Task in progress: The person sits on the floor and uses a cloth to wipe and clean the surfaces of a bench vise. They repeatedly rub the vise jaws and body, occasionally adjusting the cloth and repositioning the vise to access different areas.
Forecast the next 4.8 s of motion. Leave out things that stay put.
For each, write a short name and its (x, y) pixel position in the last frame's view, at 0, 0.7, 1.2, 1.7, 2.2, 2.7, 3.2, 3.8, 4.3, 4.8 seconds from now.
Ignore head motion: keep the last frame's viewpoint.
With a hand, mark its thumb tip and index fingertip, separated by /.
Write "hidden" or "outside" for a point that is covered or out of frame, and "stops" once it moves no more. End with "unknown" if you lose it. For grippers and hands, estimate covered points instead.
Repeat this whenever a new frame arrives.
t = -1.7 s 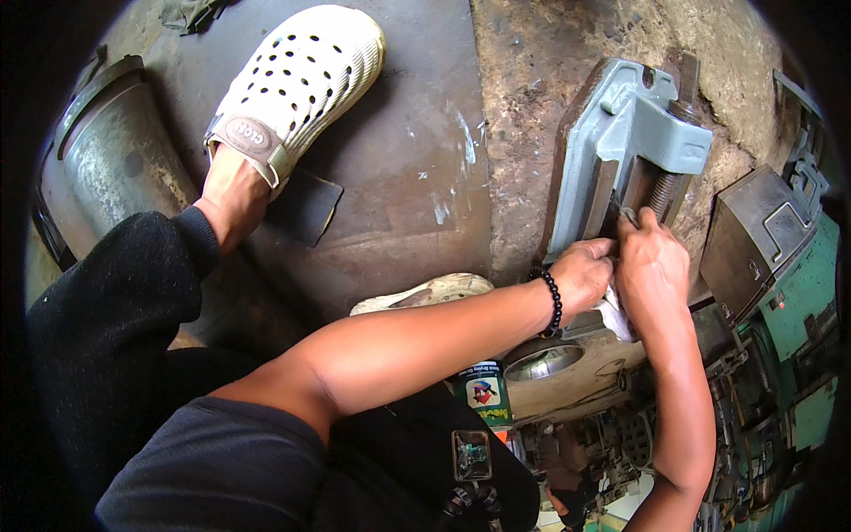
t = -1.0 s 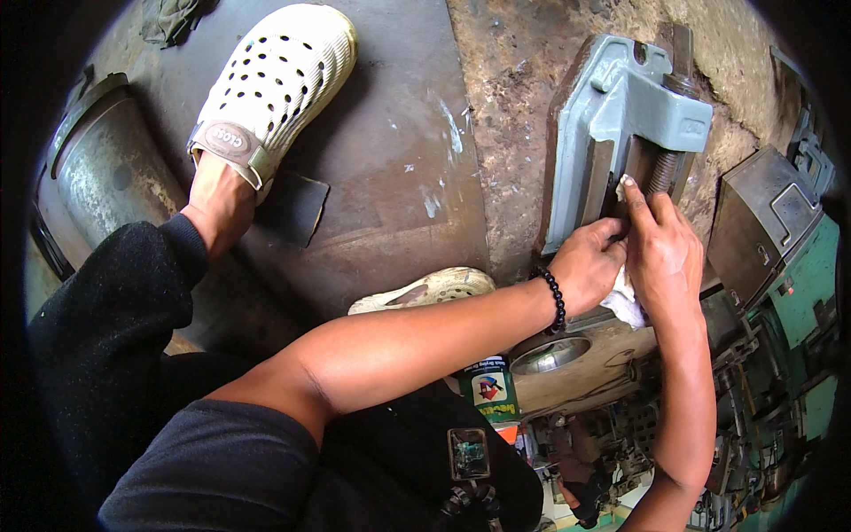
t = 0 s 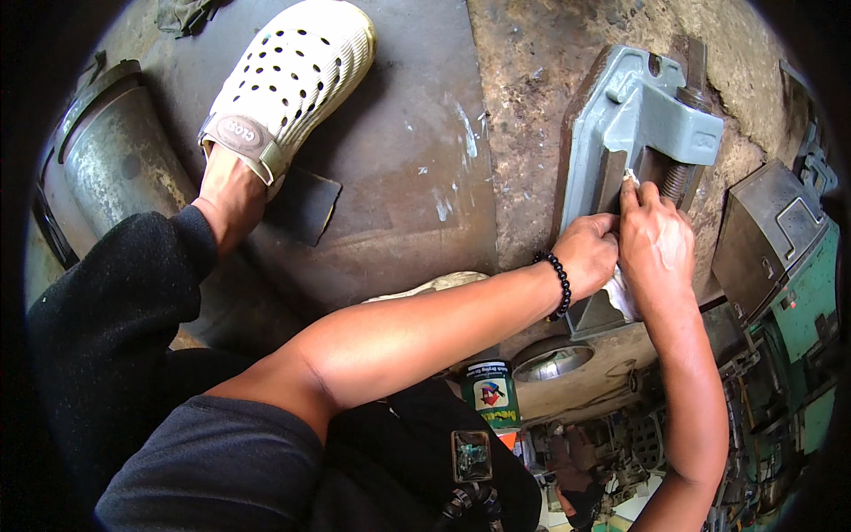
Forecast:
white cloth rag: (618, 287) (619, 308) (622, 311) (630, 284) (637, 273) (633, 276) (627, 274) (628, 271) (618, 283) (606, 296)
left hand: (616, 236)/(629, 235) (616, 263)/(624, 260) (627, 264)/(624, 249) (632, 237)/(640, 226) (630, 226)/(642, 218) (627, 222)/(638, 215) (624, 219)/(636, 218) (619, 214)/(632, 213) (611, 227)/(624, 231) (601, 244)/(613, 244)
right hand: (634, 211)/(634, 183) (639, 251)/(634, 221) (641, 247)/(639, 200) (651, 218)/(641, 177) (652, 203)/(648, 159) (647, 205)/(642, 158) (646, 195)/(643, 153) (644, 189)/(643, 151) (639, 200)/(640, 167) (631, 221)/(633, 190)

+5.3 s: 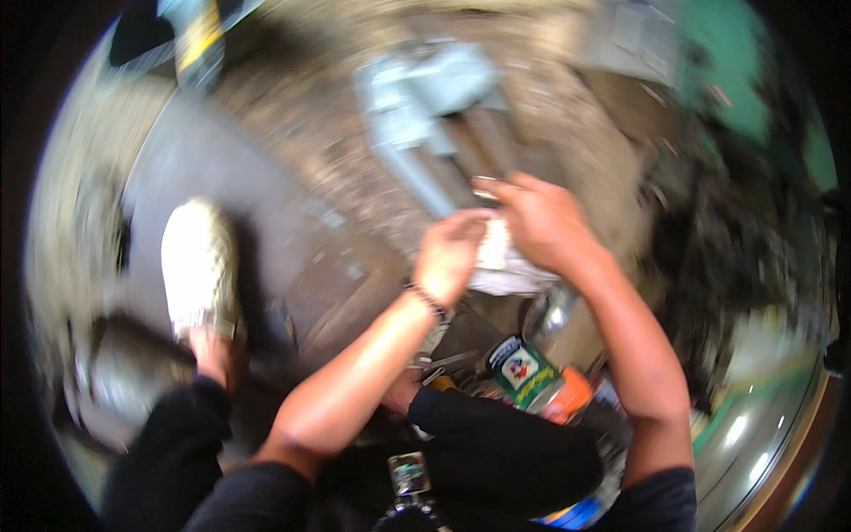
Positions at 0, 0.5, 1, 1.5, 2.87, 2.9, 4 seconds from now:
white cloth rag: (503, 262) (597, 444) (619, 430) (589, 462) (531, 277) (532, 272) (475, 143)
left hand: (487, 219)/(500, 215) (624, 400)/(614, 385) (636, 372)/(641, 357) (629, 442)/(636, 414) (517, 258)/(503, 244) (517, 262)/(501, 238) (420, 269)/(415, 258)
right hand: (505, 210)/(492, 184) (635, 442)/(670, 405) (656, 433)/(692, 404) (635, 439)/(660, 402) (567, 253)/(550, 230) (563, 246)/(546, 222) (509, 160)/(466, 135)

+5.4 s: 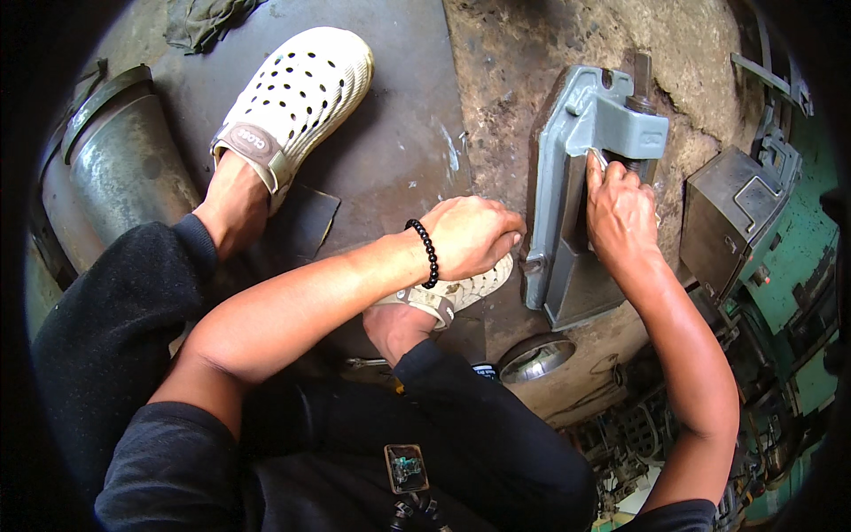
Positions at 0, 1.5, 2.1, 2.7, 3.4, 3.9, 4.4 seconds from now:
white cloth rag: (601, 164) (598, 185) (594, 245) (611, 221) (611, 219) (606, 214) (602, 223)
left hand: (510, 240)/(512, 231) (521, 228)/(524, 222) (507, 214)/(512, 208) stops
right hand: (608, 195)/(599, 155) (603, 207)/(600, 187) (604, 251)/(592, 223) (600, 221)/(594, 198) (593, 218)/(596, 208) (594, 218)/(596, 207) (611, 241)/(607, 219)

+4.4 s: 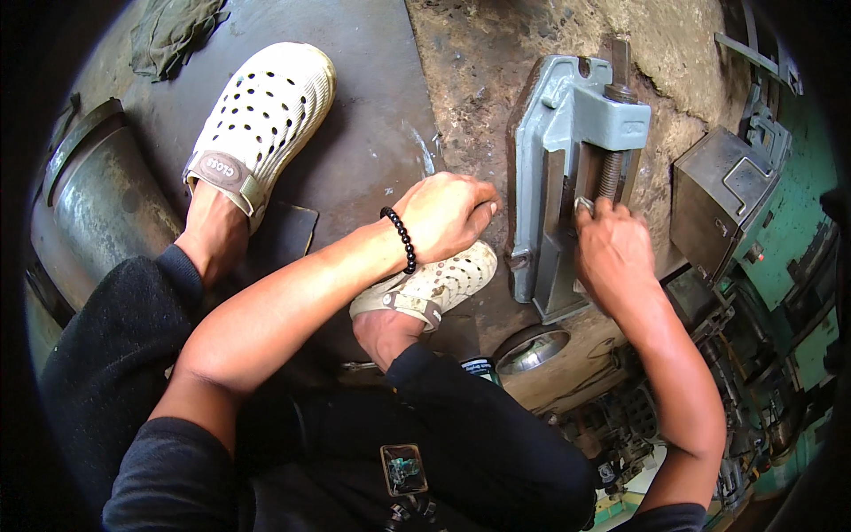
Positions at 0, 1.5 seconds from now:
white cloth rag: (586, 215) (643, 175)
left hand: (486, 209)/(489, 205) (501, 241)/(498, 237)
right hand: (596, 233)/(591, 211) (653, 181)/(635, 147)

